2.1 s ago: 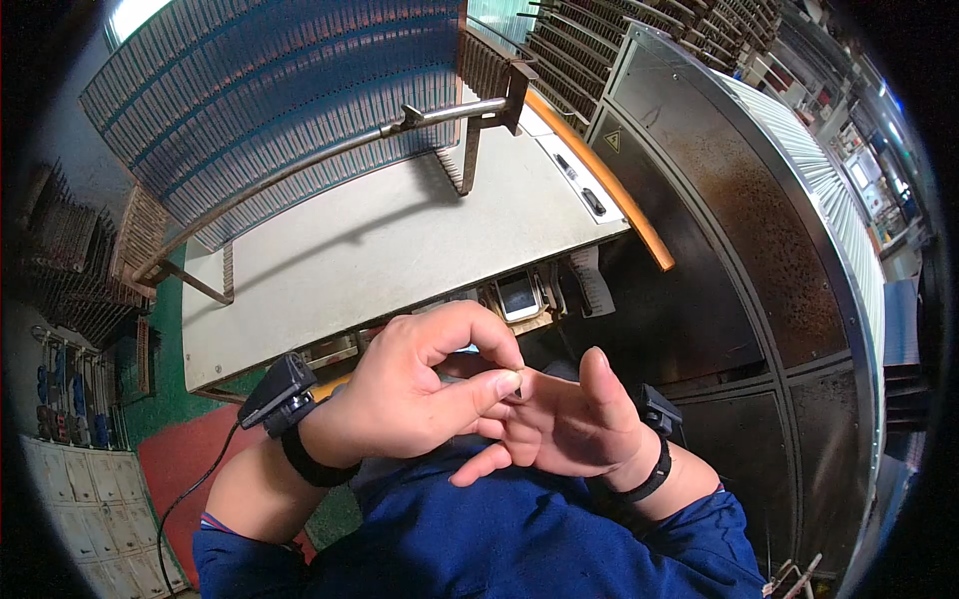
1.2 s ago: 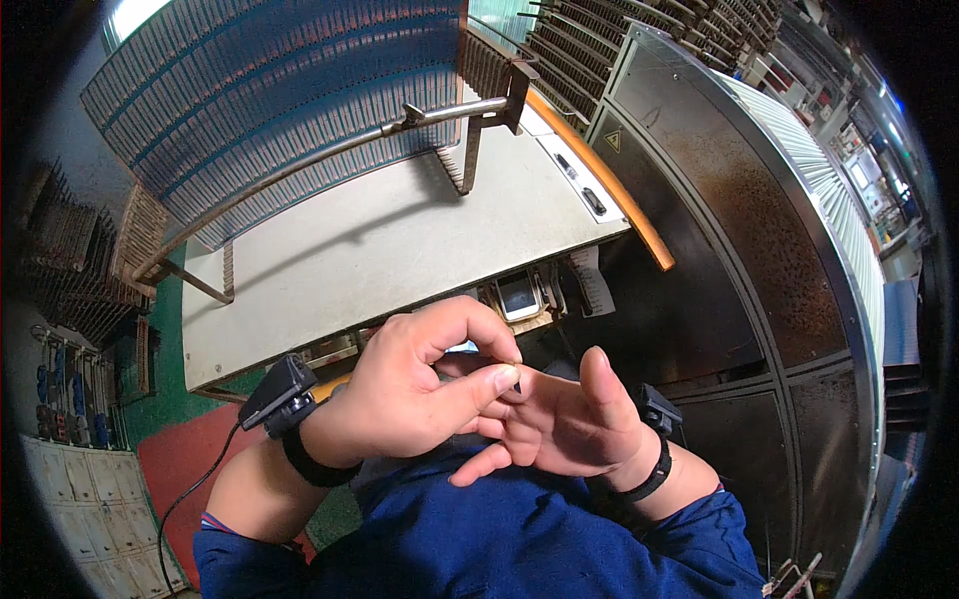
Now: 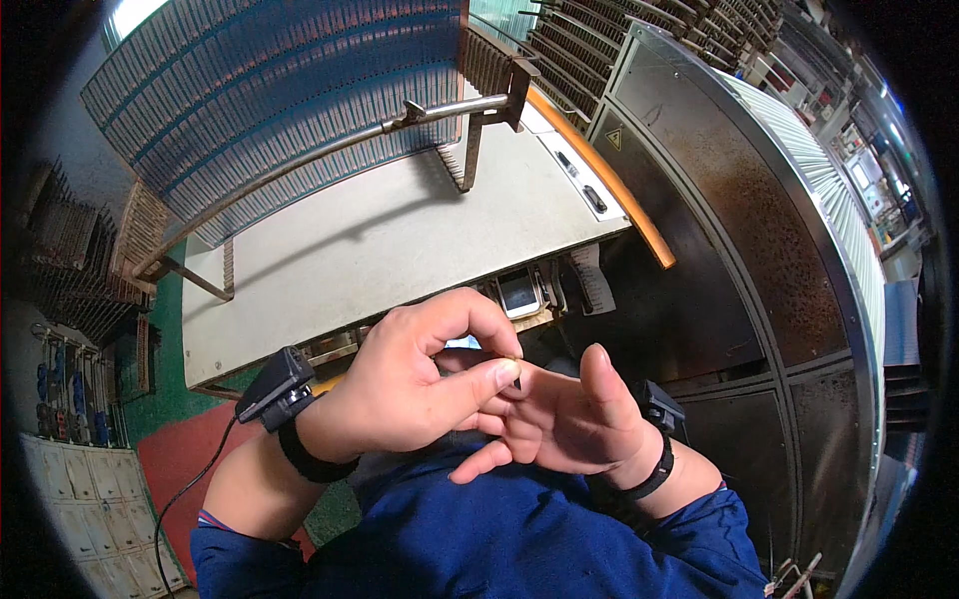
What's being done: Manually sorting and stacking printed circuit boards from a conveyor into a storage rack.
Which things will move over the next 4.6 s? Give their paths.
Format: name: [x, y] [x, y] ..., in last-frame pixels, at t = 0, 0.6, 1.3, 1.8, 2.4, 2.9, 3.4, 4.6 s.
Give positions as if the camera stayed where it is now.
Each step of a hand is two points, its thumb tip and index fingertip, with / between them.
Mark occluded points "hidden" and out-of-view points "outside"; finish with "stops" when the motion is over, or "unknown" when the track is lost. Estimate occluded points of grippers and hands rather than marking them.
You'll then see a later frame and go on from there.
small thin metal blade: [517, 382] [521, 385] [523, 388] [524, 388] [528, 385] [517, 363] [455, 318] [427, 291]
left hand: [506, 371]/[506, 353] [509, 369]/[510, 356] [507, 376]/[510, 363] [509, 377]/[512, 361] [507, 373]/[515, 355] [498, 350]/[501, 334] [435, 308]/[425, 286] [403, 296]/[386, 279]

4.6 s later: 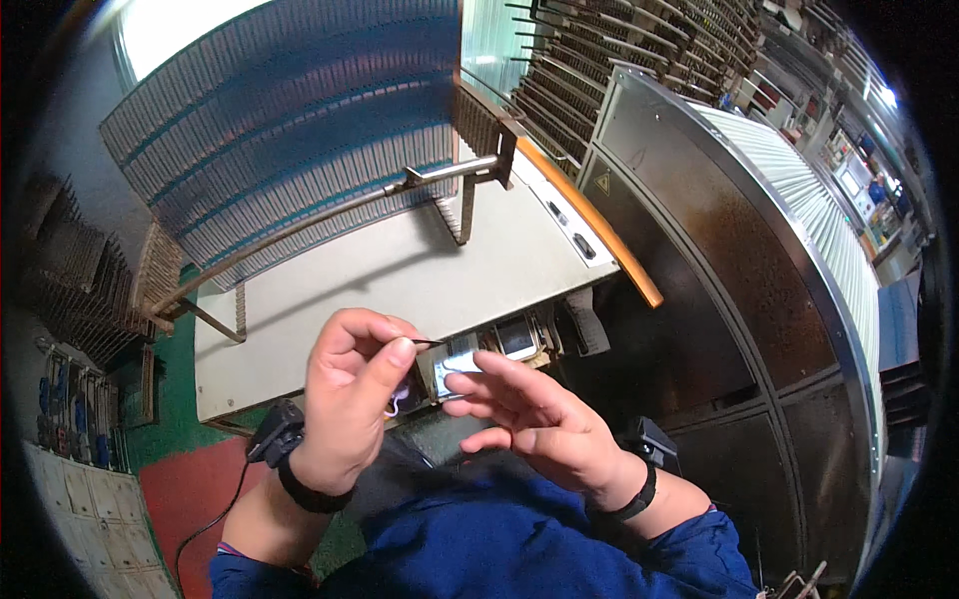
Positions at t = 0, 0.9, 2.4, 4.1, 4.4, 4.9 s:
small thin metal blade: [426, 343] [466, 334] [460, 353] [466, 332] [459, 339] [466, 334]
left hand: [405, 347]/[390, 332] [450, 391]/[436, 372] [487, 415]/[511, 411] [495, 399]/[506, 391] [503, 408]/[502, 404] [500, 403]/[503, 399]
right hand: [515, 443]/[473, 355] [588, 419]/[475, 311] [645, 360]/[465, 334] [599, 384]/[476, 314] [615, 372]/[468, 323] [619, 365]/[473, 319]

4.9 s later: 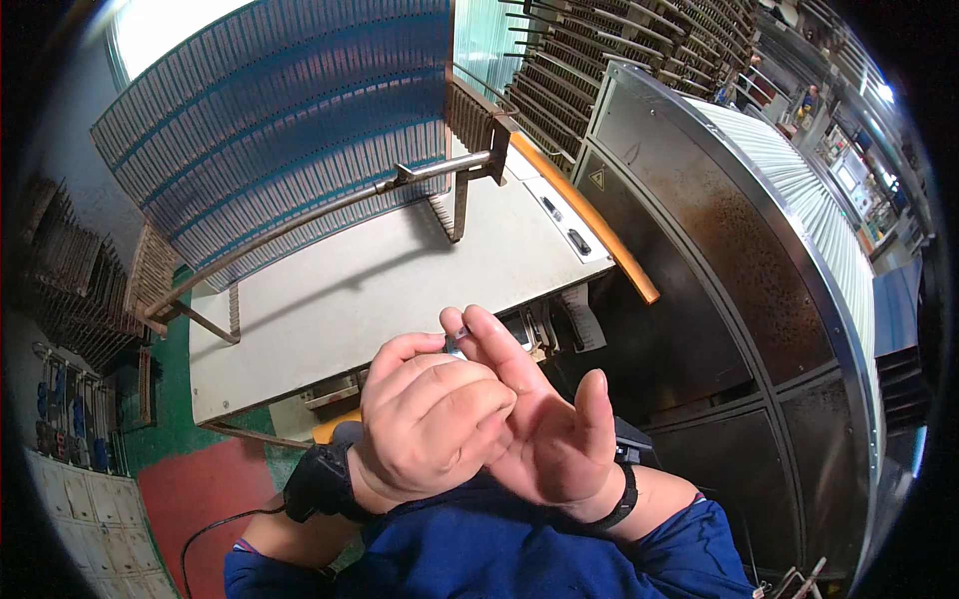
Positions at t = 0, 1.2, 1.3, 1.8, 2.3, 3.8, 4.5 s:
small thin metal blade: [460, 332] [516, 300] [516, 301] [573, 293] hidden [548, 295] hidden
left hand: [495, 402]/[499, 398] [489, 378]/[475, 373] [487, 374]/[474, 368] [566, 382]/[569, 368] [569, 381]/[581, 368] [551, 380]/[564, 365] [544, 375]/[561, 363]
right hand: [616, 363]/[468, 318] [505, 397]/[520, 286] [512, 403]/[522, 286] [705, 399]/[578, 271] unknown

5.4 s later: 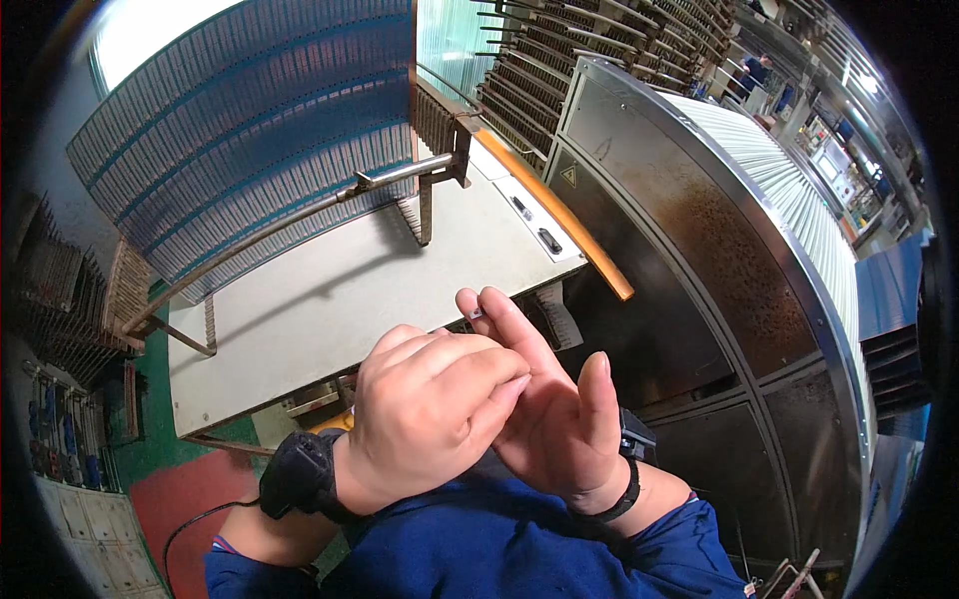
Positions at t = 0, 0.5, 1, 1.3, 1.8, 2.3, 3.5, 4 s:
small thin metal blade: hidden [477, 313] [473, 312] [473, 312] [474, 311] [468, 318] [462, 324] [469, 341]
left hand: [507, 379]/[512, 372] [507, 375]/[512, 369] [499, 377]/[506, 373] [496, 377]/[503, 372] [495, 383]/[503, 380] [494, 385]/[498, 381] [480, 432]/[466, 429] [427, 408]/[417, 398]

